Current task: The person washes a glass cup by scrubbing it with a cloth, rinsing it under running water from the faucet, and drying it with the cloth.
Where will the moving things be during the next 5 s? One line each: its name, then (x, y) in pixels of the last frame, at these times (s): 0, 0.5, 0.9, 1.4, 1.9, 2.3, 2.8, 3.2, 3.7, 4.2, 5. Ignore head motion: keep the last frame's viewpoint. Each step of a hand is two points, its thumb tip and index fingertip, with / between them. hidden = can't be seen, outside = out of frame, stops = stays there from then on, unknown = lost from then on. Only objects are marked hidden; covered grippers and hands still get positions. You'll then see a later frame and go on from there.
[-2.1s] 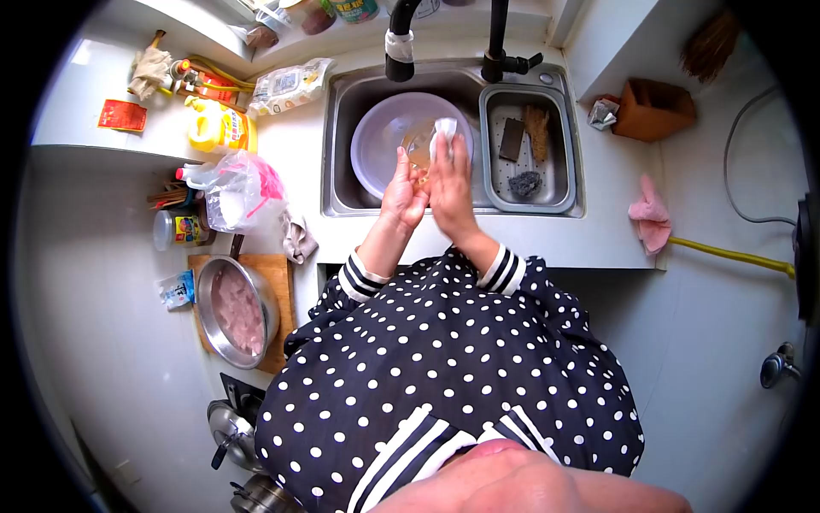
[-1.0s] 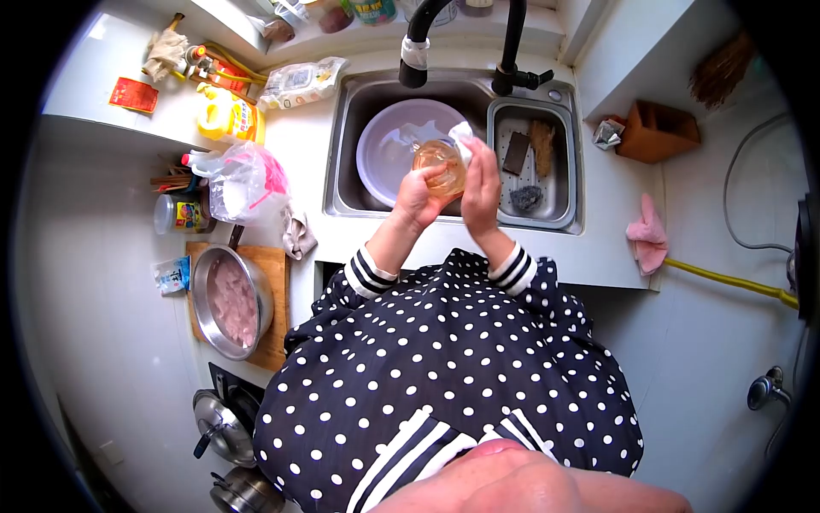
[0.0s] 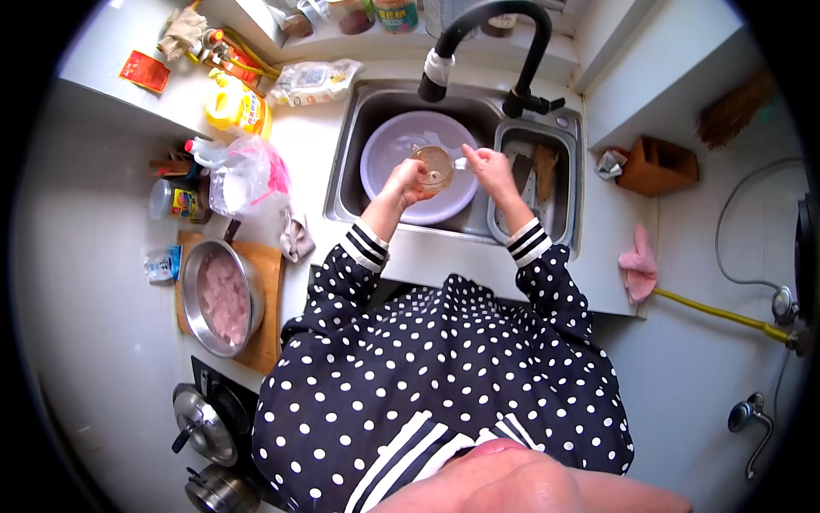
clear amber glass cup with handle: (432, 168) (425, 141) (428, 144) (431, 140) (434, 135) (434, 133) (433, 134) (435, 136) (440, 133) (440, 134) (435, 139)
small white cloth: (461, 163) (522, 129) (536, 115) (563, 116) (561, 115) (567, 112) (568, 114) (556, 109) (556, 111) (562, 112) (562, 115)
left hand: (425, 170)/(428, 163) (419, 133)/(415, 135) (421, 132)/(416, 137) (423, 126)/(420, 133) (427, 122)/(423, 128) (426, 118)/(422, 124) (425, 118)/(422, 128) (427, 119)/(424, 129) (432, 116)/(427, 125) (432, 117)/(427, 126) (426, 126)/(423, 135)
right hand: (465, 149)/(467, 162) (528, 113)/(531, 121) (544, 100)/(556, 107) (563, 100)/(565, 109) (560, 96)/(568, 98) (562, 93)/(566, 92) (560, 95)/(563, 92) (549, 81)/(556, 83) (559, 89)/(564, 96) (558, 92)/(562, 101) (560, 94)/(560, 102)

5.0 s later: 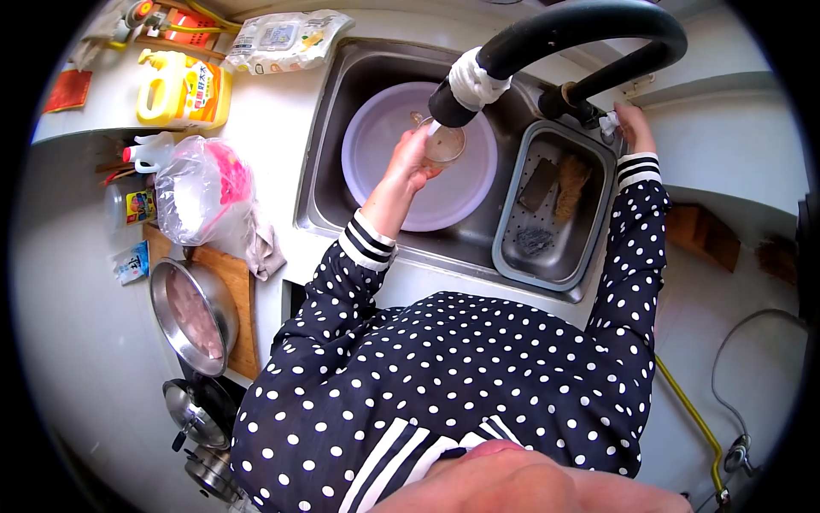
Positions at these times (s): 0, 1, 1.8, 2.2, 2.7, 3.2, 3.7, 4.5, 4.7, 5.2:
clear amber glass cup with handle: (443, 142) (438, 149) (501, 176) (513, 185) (489, 211) (474, 221) (489, 249) (501, 253) (499, 254) (476, 239)
small white cloth: (609, 124) (604, 118) (452, 300) (480, 279) (507, 257) (469, 287) (504, 297) (503, 285) (503, 282) (502, 268)
left hand: (433, 125)/(427, 130) (430, 134)/(425, 136) (495, 158)/(479, 153) (508, 172)/(489, 162) (484, 192)/(474, 187) (475, 226)/(461, 197) (485, 260)/(496, 240) (508, 254)/(486, 216) (503, 246)/(485, 211) (484, 230)/(462, 189)
right hand: (612, 99)/(610, 108) (606, 91)/(618, 99) (437, 286)/(435, 269) (461, 282)/(445, 251) (505, 239)/(514, 219) (468, 276)/(471, 255) (502, 281)/(507, 269) (486, 290)/(482, 273) (500, 304)/(491, 293) (501, 296)/(491, 279)

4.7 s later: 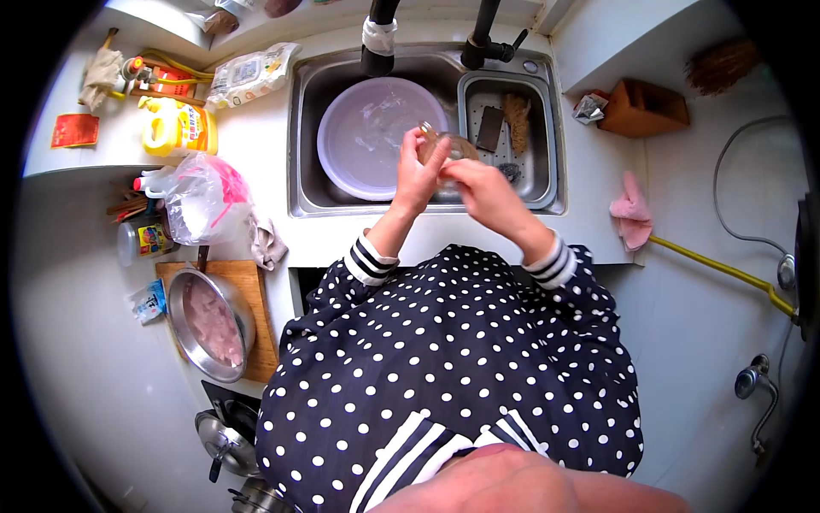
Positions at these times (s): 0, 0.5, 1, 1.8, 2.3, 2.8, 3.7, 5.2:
clear amber glass cup with handle: (448, 156) (422, 146) (387, 143) (401, 148) (457, 180) (470, 177) (379, 200) (390, 159)
small white cloth: (454, 168) (435, 139) (453, 193) (482, 163) hidden hidden hidden (385, 169)
left hand: (444, 143)/(427, 130) (421, 129)/(401, 117) (376, 125)/(362, 122) (387, 125)/(382, 126) (465, 163)/(451, 151) (464, 153)/(458, 146) (364, 185)/(363, 186) (385, 152)/(392, 134)
right hand: (457, 183)/(445, 176) (448, 165)/(429, 147) (450, 184)/(448, 179) (487, 171)/(491, 156) (441, 219)/(441, 189) (457, 205)/(453, 195) (388, 231)/(376, 230) (403, 188)/(387, 173)

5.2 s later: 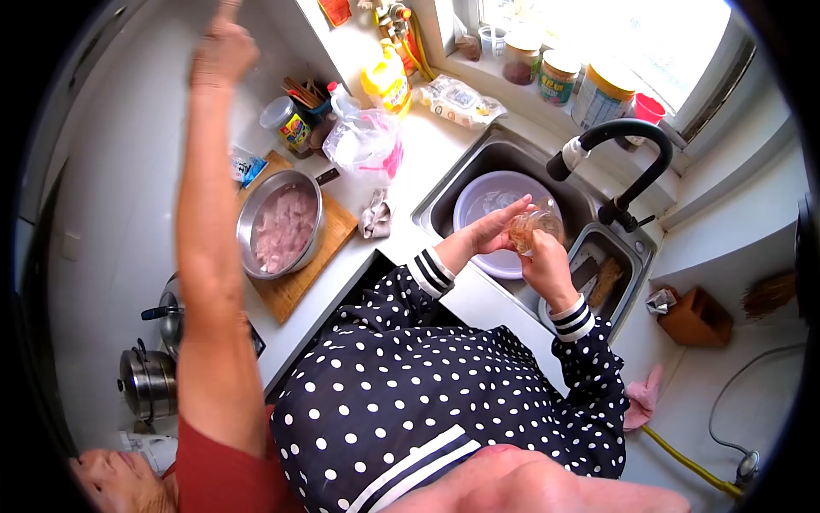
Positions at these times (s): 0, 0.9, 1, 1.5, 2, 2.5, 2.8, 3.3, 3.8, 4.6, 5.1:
clear amber glass cup with handle: (534, 230) (530, 261) (530, 264) (538, 244) (533, 257) (518, 275) (534, 247) (531, 269) (551, 254) (553, 253) (546, 265)
small white cloth: (525, 233) (527, 238) (528, 239) (529, 242) (533, 244) (538, 247) (541, 248) hidden hidden (559, 247) hidden
left hand: (540, 221)/(542, 218) (533, 248)/(541, 240) (535, 252)/(541, 248) (539, 256)/(545, 225) (539, 258)/(543, 242) (533, 258)/(536, 253) (532, 239)/(542, 223) (544, 247)/(550, 258) (551, 247)/(555, 233) (546, 232)/(554, 226) (547, 236)/(559, 257)
right hand: (525, 254)/(525, 237) (524, 276)/(523, 275) (527, 282)/(528, 278) (530, 269)/(529, 241) (519, 282)/(517, 264) (527, 286)/(518, 268) (522, 253)/(520, 240) (542, 278)/(537, 266) (530, 265)/(531, 248) (546, 246)/(544, 243) (542, 291)/(535, 274)

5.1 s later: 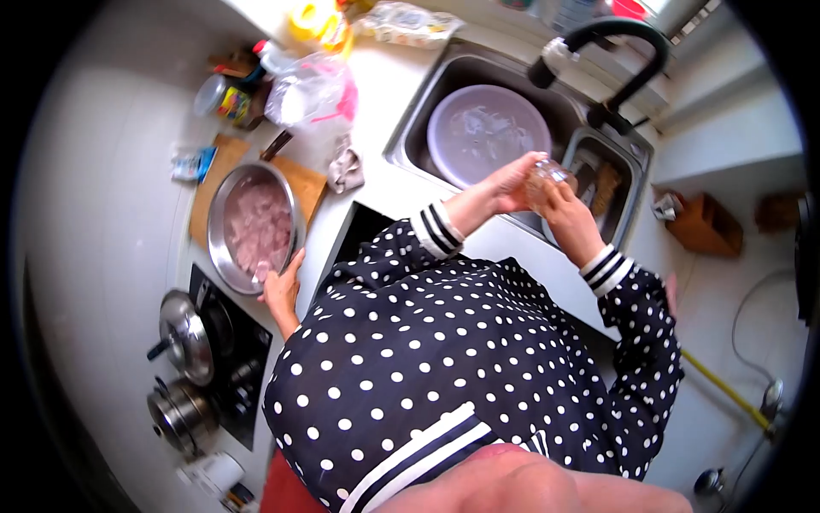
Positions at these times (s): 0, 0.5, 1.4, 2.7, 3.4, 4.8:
clear amber glass cup with handle: (548, 185) (534, 180) (550, 174) (542, 187) (545, 181) (555, 155)
left hand: (544, 152)/(561, 174) (529, 150)/(542, 168) (543, 149)/(560, 174) (539, 163)/(545, 177) (540, 146)/(555, 160) (538, 123)/(548, 126)
right hand: (549, 214)/(538, 197) (542, 204)/(525, 187) (557, 201)/(550, 186) (546, 206)/(541, 192) (559, 201)/(540, 183) (558, 178)/(557, 156)

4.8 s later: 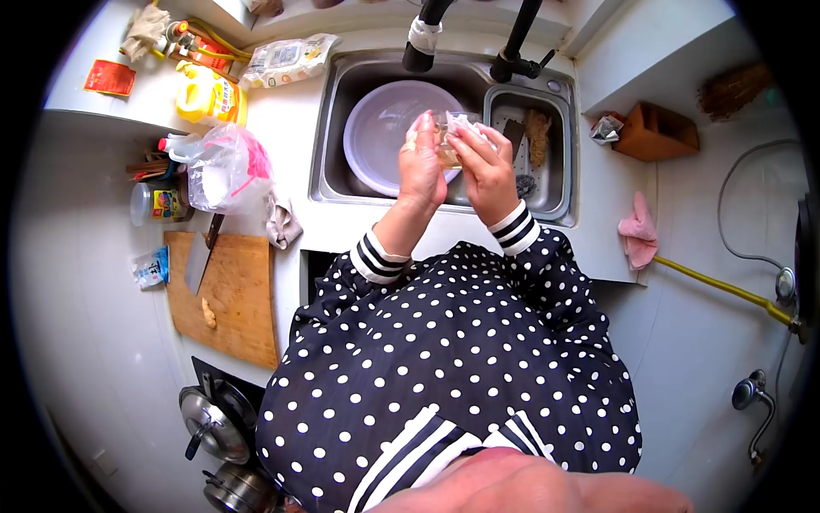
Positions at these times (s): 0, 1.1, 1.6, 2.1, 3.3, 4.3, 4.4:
small white cloth: (463, 126) (496, 105) (485, 105) hidden (469, 104) (457, 124) (458, 128)
left hand: (422, 115)/(437, 112) (432, 126)/(446, 113) (420, 109)/(433, 113) (422, 118)/(423, 132) (453, 129)/(458, 112) (448, 141)/(454, 119) (446, 141)/(454, 120)
right hand: (464, 161)/(453, 141) (479, 138)/(493, 112) (494, 129)/(493, 107) (503, 132)/(471, 116) (469, 150)/(482, 107) (467, 152)/(476, 126) (475, 158)/(474, 139)

